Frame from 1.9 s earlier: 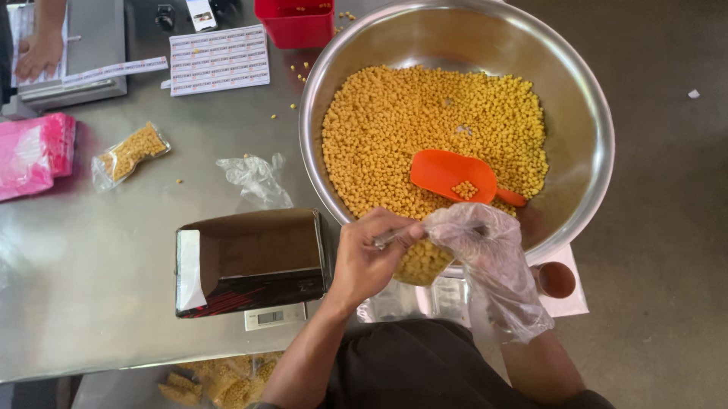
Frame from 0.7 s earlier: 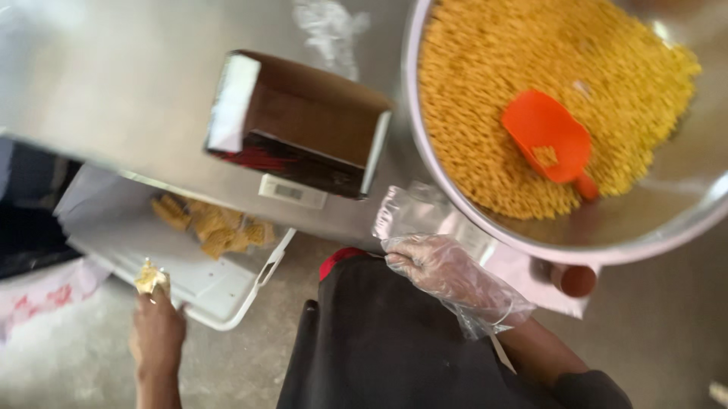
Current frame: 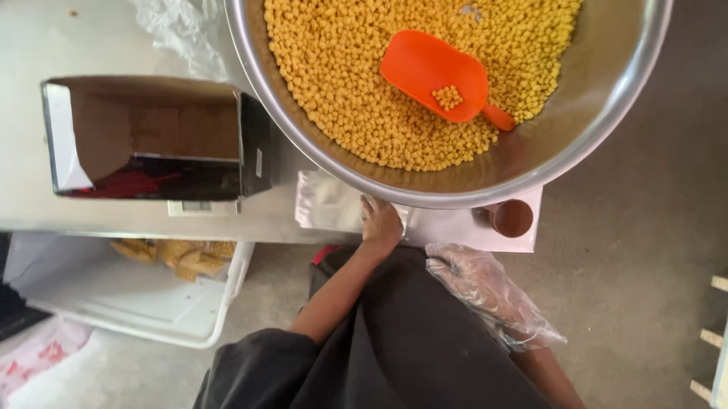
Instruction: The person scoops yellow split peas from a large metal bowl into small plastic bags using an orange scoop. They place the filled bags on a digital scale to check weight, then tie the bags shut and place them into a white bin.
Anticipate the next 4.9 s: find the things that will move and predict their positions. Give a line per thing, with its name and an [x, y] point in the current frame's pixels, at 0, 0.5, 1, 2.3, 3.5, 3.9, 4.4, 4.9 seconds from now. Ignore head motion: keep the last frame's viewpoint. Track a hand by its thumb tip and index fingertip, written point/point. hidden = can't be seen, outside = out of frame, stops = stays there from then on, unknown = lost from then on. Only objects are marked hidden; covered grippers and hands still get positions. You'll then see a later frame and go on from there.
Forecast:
orange plastic scoop: [438, 77] [438, 77] [438, 77] [438, 77] [436, 73] [517, 73] [449, 80] [507, 68]
small clear plastic bag: hidden [388, 218] [398, 250] [387, 250] [356, 252] [342, 226] [337, 223] [390, 92]
left hand: [401, 203]/[384, 187] [398, 205]/[382, 213] [430, 258]/[411, 266] [428, 267]/[424, 263] [370, 267]/[345, 217] [364, 235]/[341, 182] [351, 246]/[331, 186] [407, 128]/[379, 48]
right hand: [430, 266]/[429, 250] [460, 252]/[454, 237] [426, 252]/[418, 253] [408, 241]/[381, 239] [460, 122]/[458, 120] [475, 63]/[483, 68] [468, 38]/[472, 46] [573, 46]/[574, 47]

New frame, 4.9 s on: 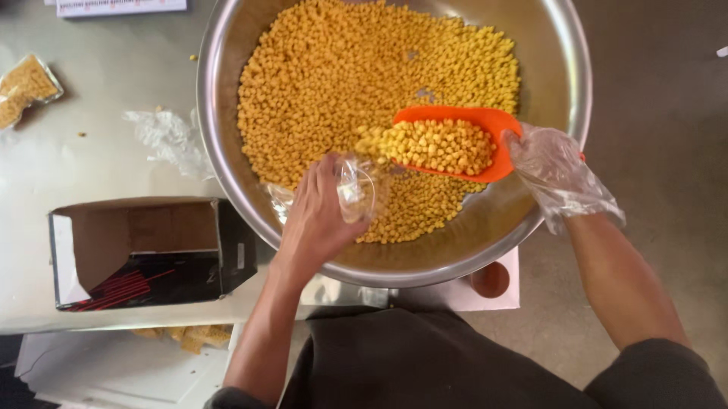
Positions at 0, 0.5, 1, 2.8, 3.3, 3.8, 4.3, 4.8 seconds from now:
orange plastic scoop: [461, 144] [498, 127] [512, 127] [523, 133] [538, 124] [402, 142] stops
small clear plastic bag: [347, 191] [373, 153] [374, 151] [379, 156] [377, 153] [379, 170] [374, 214] [403, 192]
left hand: [368, 219]/[332, 157] [399, 174]/[382, 116] [408, 173]/[393, 112] [421, 175]/[404, 108] [405, 163]/[356, 113] [415, 194]/[363, 124] [369, 181]/[381, 183] [411, 214]/[411, 171]
right hand: [507, 133]/[512, 129] [578, 110]/[585, 111] [600, 114]/[610, 116] [643, 106]/[646, 106] [593, 126]/[608, 151] [406, 200]/[402, 170] [423, 139]/[421, 119] [437, 206]/[432, 174]

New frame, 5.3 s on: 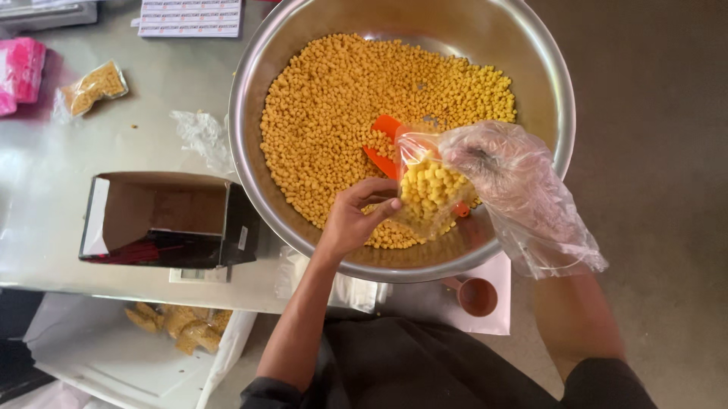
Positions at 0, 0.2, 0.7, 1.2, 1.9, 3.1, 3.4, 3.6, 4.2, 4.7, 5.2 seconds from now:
small clear plastic bag: [432, 187] [440, 206] [448, 218] [432, 182] [144, 206] [144, 200] stops
left hand: [395, 204]/[398, 190] [408, 214]/[413, 205] [411, 217]/[409, 213] [339, 271]/[333, 259] [232, 330]/[240, 333] [161, 344]/[200, 341] [196, 343]/[204, 345] [198, 348]/[206, 340] [195, 341]/[208, 343] [194, 343]/[207, 344] [144, 346]/[153, 344]
right hand: [450, 159]/[450, 156] [462, 176]/[460, 169] [477, 198]/[473, 198] [451, 159]/[448, 158] [154, 163]/[157, 163] [163, 165]/[165, 151] [166, 164]/[168, 151] [160, 163]/[160, 151] [150, 168]/[151, 158] [128, 180]/[118, 157] [142, 182]/[155, 178]

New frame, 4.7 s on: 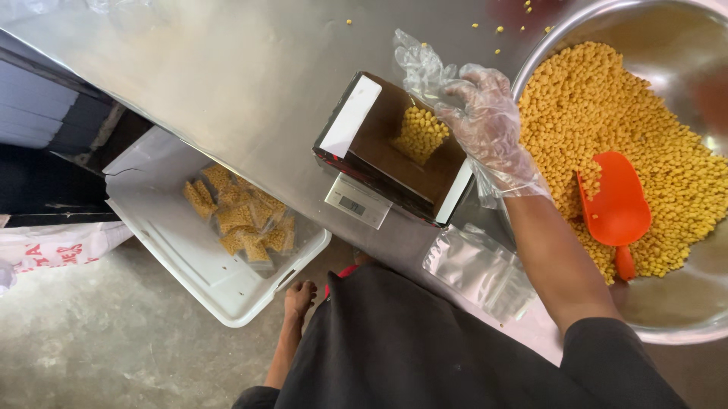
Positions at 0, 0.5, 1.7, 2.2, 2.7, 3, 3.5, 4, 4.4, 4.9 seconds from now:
orange plastic scoop: [614, 201] [614, 201] [601, 197] [695, 235] [667, 241] [648, 243] [690, 242] [612, 201] stops
small clear plastic bag: [422, 132] [424, 133] [597, 219] [598, 194] [596, 207] [592, 208] [604, 211] [639, 211] [668, 220] [613, 262]
left hand: [315, 267]/[321, 272] [288, 252]/[287, 252] [584, 250]/[599, 172] [576, 214]/[602, 155] [574, 226]/[603, 170] [572, 228]/[600, 171] [578, 229]/[611, 172] [624, 228]/[636, 173] [637, 250]/[644, 182] [637, 231]/[636, 216]
right hand: [426, 105]/[436, 78] [426, 112]/[435, 112] [654, 225]/[637, 245] outside outside outside outside outside [693, 256]/[717, 217] [660, 247]/[661, 231]

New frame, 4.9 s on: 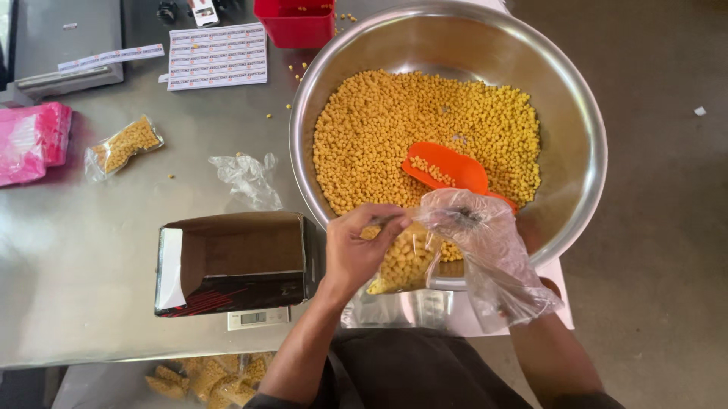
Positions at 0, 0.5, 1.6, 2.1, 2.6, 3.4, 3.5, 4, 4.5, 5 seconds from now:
small clear plastic bag: [406, 254] [393, 245] [406, 272] [401, 283] [393, 304] [332, 367] [328, 377] outside hidden hidden
left hand: [404, 220]/[398, 208] [388, 227]/[387, 223] [399, 266]/[395, 258] [392, 273]/[384, 263] [391, 299]/[379, 294] [317, 395]/[309, 398] [318, 398]/[303, 408] outside [443, 311]/[408, 299] [421, 301]/[414, 308]
right hand: [432, 218]/[431, 203] [415, 229]/[415, 216] [423, 269]/[429, 263] [433, 268]/[447, 263] [403, 290]/[404, 279] [352, 344]/[357, 336] [343, 350]/[348, 343] [326, 342]/[320, 333] [474, 293]/[472, 283] [508, 286]/[497, 276]

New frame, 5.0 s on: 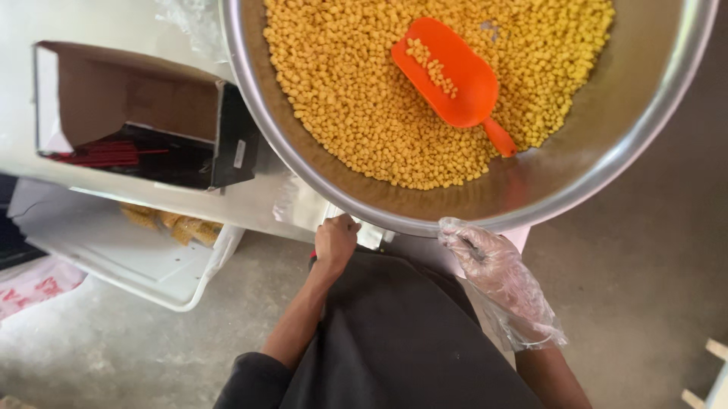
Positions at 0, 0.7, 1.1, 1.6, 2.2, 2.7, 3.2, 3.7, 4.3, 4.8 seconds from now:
orange plastic scoop: [448, 75] [448, 75] [448, 75] [448, 75] [448, 75] [448, 75] [448, 75] [565, 51] [514, 80] [557, 88]
small clear plastic bag: [362, 231] [328, 251] [331, 251] [310, 232] [319, 230] [315, 249] [342, 248] [312, 234] [370, 115] [407, 76]
left hand: [364, 218]/[356, 222] [352, 274]/[341, 272] [323, 265]/[321, 265] [351, 286]/[346, 276] [345, 279]/[340, 273] [325, 290]/[360, 261] [331, 269]/[336, 209] [319, 255]/[307, 194] [368, 143]/[354, 63] [411, 106]/[422, 31]
right hand: [445, 242]/[442, 227] [350, 261]/[347, 265] [353, 261]/[362, 262] [331, 230]/[319, 214] [306, 209]/[302, 194] [329, 264]/[330, 248] [425, 170]/[412, 181] [594, 25]/[607, 64] [577, 84]/[593, 132] [663, 97]/[679, 130]

